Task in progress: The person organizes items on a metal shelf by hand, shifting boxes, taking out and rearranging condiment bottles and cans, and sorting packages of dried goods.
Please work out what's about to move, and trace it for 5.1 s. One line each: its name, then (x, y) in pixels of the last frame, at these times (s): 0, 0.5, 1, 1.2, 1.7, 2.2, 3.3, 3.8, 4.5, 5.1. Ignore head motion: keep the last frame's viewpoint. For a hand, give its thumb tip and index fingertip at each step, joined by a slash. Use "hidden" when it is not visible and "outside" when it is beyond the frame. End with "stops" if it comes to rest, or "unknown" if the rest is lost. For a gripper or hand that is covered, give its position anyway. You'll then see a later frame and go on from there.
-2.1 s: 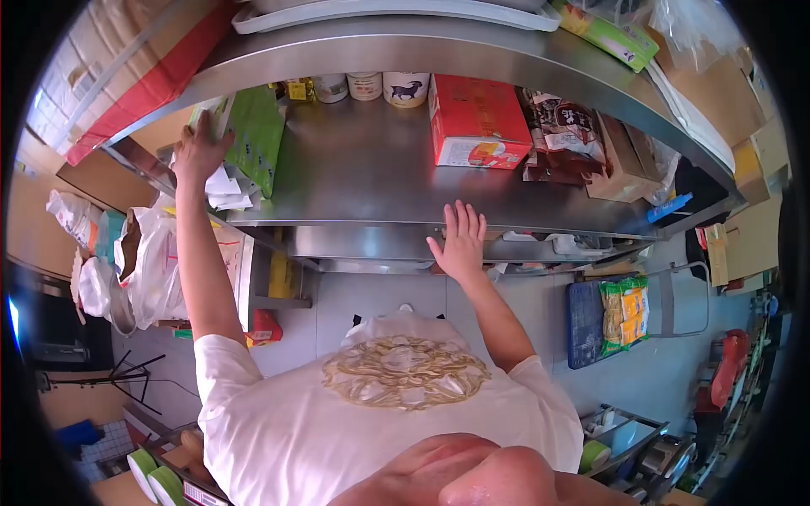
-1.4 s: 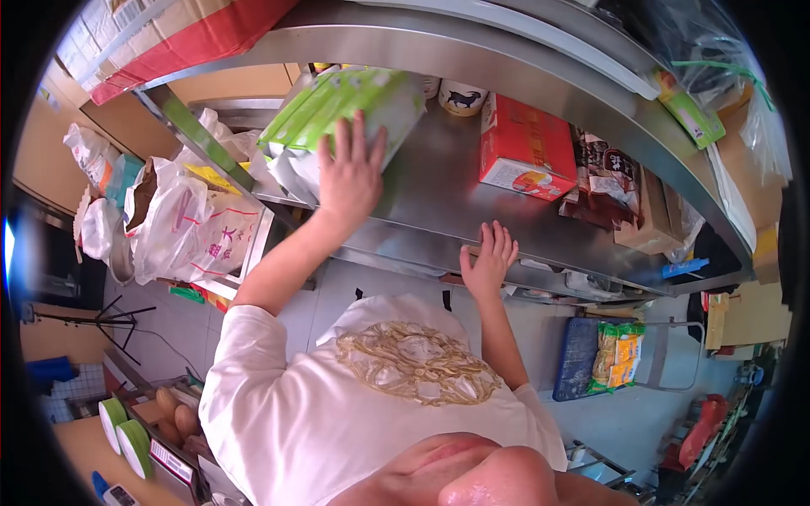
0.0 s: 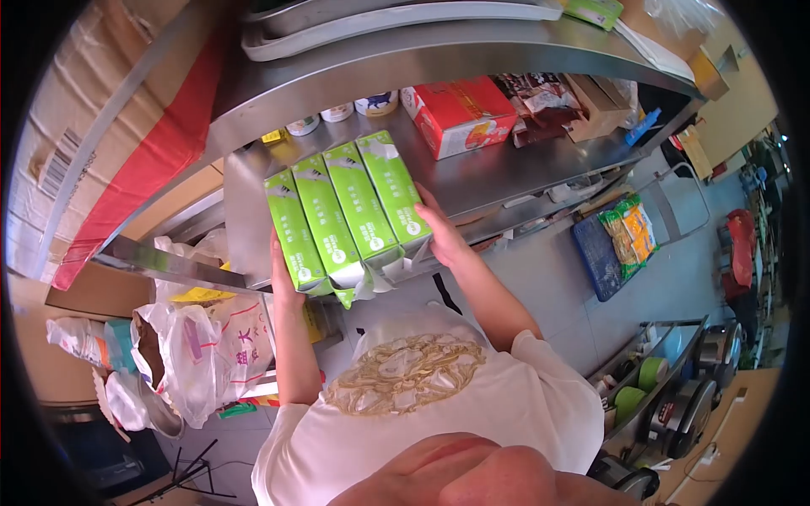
bunch of four green boxes: (349, 213) (395, 229) (504, 172) (539, 128) (502, 98) (478, 88) (439, 100) stops
left hand: (274, 241)/(284, 222) (313, 258)/(328, 236) (380, 202)/(386, 175) (434, 113)/(421, 93) (442, 76)/(418, 71) (430, 62)/(419, 61) (270, 232)/(251, 224) (271, 232)/(250, 224) (272, 233)/(253, 223) (265, 232)/(254, 226)
right hand: (417, 205)/(411, 186) (454, 222)/(436, 198) (561, 183)/(533, 152) (581, 121)/(555, 109) (547, 77)/(528, 74) (533, 61)/(516, 60) (430, 175)/(429, 169) stops

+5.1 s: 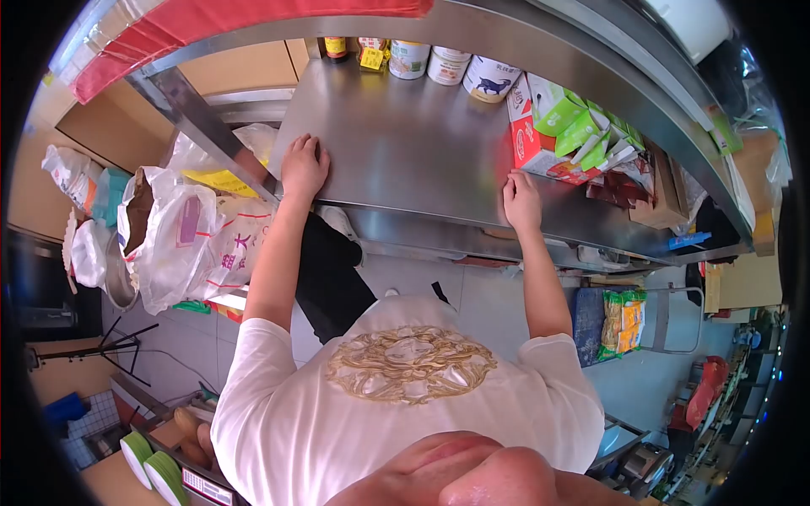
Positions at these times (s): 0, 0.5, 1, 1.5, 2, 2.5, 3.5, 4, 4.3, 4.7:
dark sauce bottle with red cap: (335, 48) (335, 48) (346, 58) (358, 70) (371, 84) (449, 99) (464, 118) (464, 120) stops
yellow oil bottle with yellow tag: (372, 54) (372, 54) (372, 54) (372, 54) (372, 54) (372, 54) (372, 54) (372, 54) (374, 64) (377, 78)
left hand: (324, 150)/(313, 138) (339, 75)/(328, 67) (352, 29)/(340, 19) (351, 42)/(336, 30) (384, 96)/(358, 79) (454, 129)/(428, 99) (430, 143)/(431, 128) (398, 89)/(387, 81) (392, 32)/(373, 14) (390, 24)/(373, 8)
right hand: (510, 180)/(511, 176) (511, 179)/(512, 175) (510, 178)/(513, 173) (509, 179)/(512, 173) (507, 179)/(511, 174) (508, 177)/(512, 174) (437, 147)/(460, 132) stops

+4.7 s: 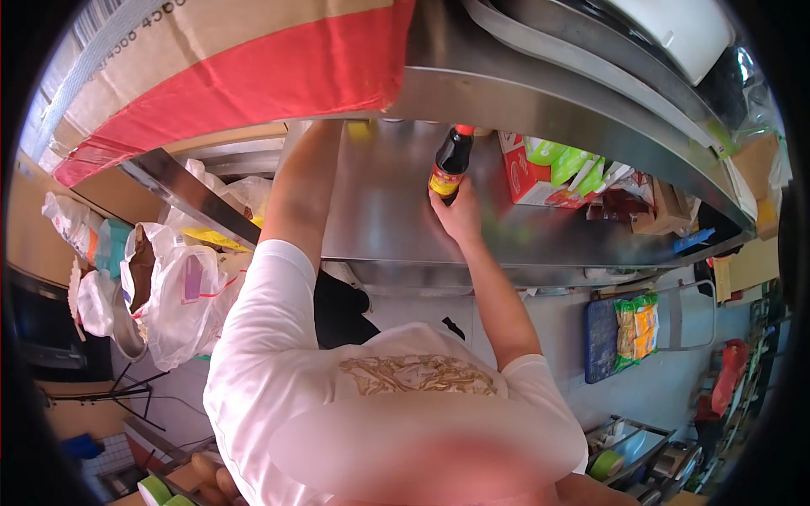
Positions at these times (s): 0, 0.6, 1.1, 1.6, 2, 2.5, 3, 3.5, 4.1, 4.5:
yellow oil bottle with yellow tag: (362, 134) (370, 153) (408, 165) stops
greenish oil bottle with pink label: hidden (361, 104) (361, 104) (361, 104) hidden hidden hidden (354, 133) (365, 164) (367, 166)
left hand: (371, 67)/(351, 51) (386, 140)/(352, 122) (428, 165)/(393, 143) (415, 148)/(387, 137) (353, 87)/(346, 77) (341, 73)/(336, 65) (334, 77)/(330, 68) (336, 124)/(335, 110) (347, 166)/(348, 142) (350, 170)/(350, 144)

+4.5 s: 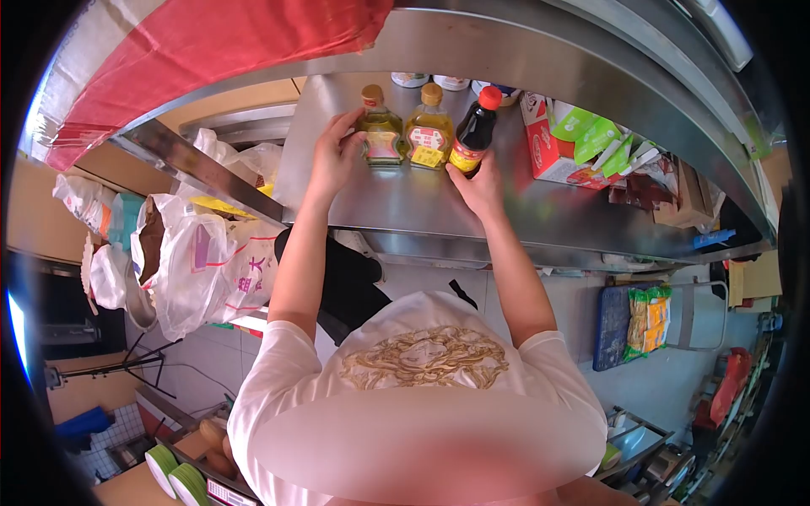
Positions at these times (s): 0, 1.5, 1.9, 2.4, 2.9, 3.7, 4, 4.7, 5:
white milk powder can with goat picture: (502, 94) (481, 91) (484, 89) (482, 97) (483, 82) (406, 76) (406, 80) (405, 86) (402, 87)
left hand: (361, 136)/(362, 109) (333, 149)/(345, 152) (334, 149)/(346, 152) (337, 149)/(348, 153) (336, 150)/(345, 155) (333, 150)/(343, 154) (339, 150)/(341, 145) (382, 116)/(374, 68) (387, 114)/(364, 71)
right hand: (450, 166)/(472, 148) (479, 73)/(494, 63) (491, 79)/(503, 74) (492, 104)/(529, 90) (489, 103)/(507, 85) (456, 100)/(446, 95) (480, 118)/(470, 114) (494, 141)/(492, 138) (495, 141)/(493, 138)

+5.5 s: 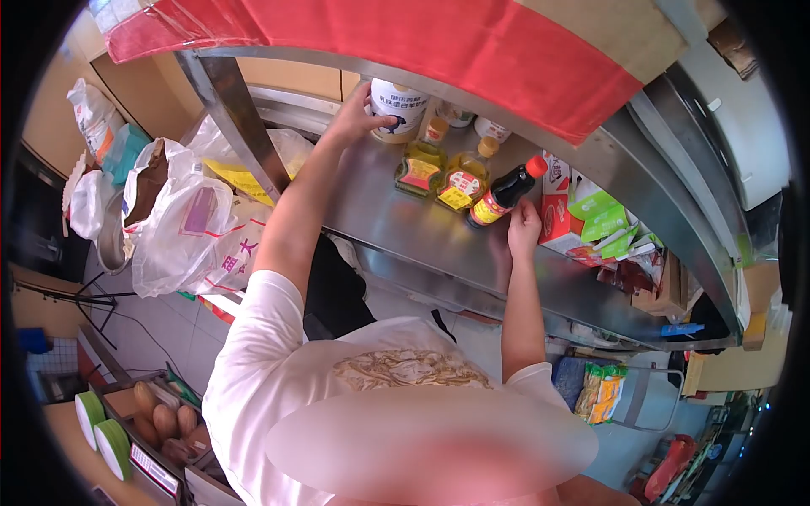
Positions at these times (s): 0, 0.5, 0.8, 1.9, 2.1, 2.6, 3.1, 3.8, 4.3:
white milk powder can with goat picture: (397, 110) (397, 101) (394, 89) hidden hidden hidden hidden (400, 91) (400, 91)
can with yellow lid: (456, 114) (456, 114) (456, 114) hidden hidden hidden hidden (357, 167) (395, 206)
left hand: (396, 125)/(381, 89) (408, 128)/(371, 103) (401, 109)/(370, 88) (392, 88)/(382, 74) (415, 98)/(403, 84) (439, 127)/(436, 109) (437, 128)/(433, 105) (364, 196)/(343, 154) (395, 237)/(378, 191)

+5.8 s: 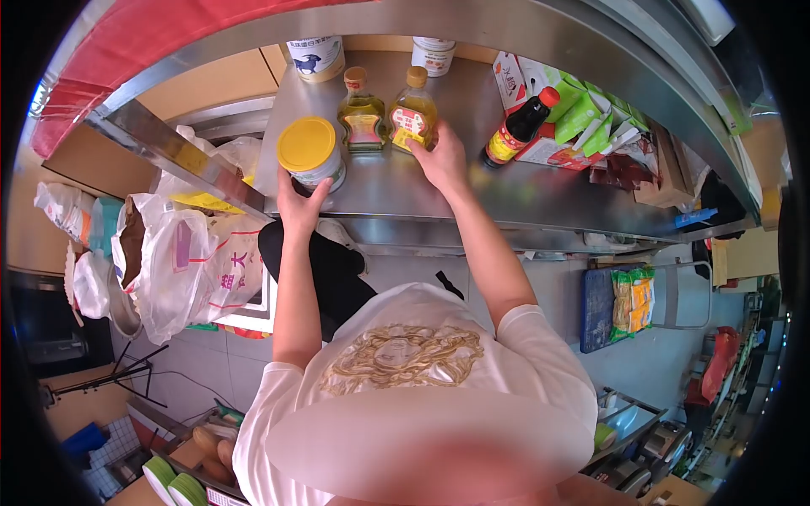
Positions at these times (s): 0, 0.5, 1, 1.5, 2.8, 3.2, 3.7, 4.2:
yellow oil bottle with yellow tag: (413, 116) (466, 118) (468, 109) stops
greenish oil bottle with pink label: (362, 116) (362, 116) (362, 116) (405, 136) (458, 155) stops
can with yellow lid: (311, 153) (311, 154) (311, 154) (311, 154) (377, 159) stops
left hand: (330, 180)/(292, 154) (332, 179)/(291, 152) (331, 181)/(292, 154) (331, 181)/(289, 154) (317, 113)/(303, 109) (331, 62)/(302, 56) (323, 54)/(299, 46) (363, 51)/(341, 32)
right hand: (412, 141)/(432, 122) (447, 138)/(477, 133) (368, 144)/(393, 114) (401, 164)/(422, 153) (511, 172)/(517, 166) (510, 174)/(516, 168) (506, 174)/(513, 169) (502, 174)/(513, 169)

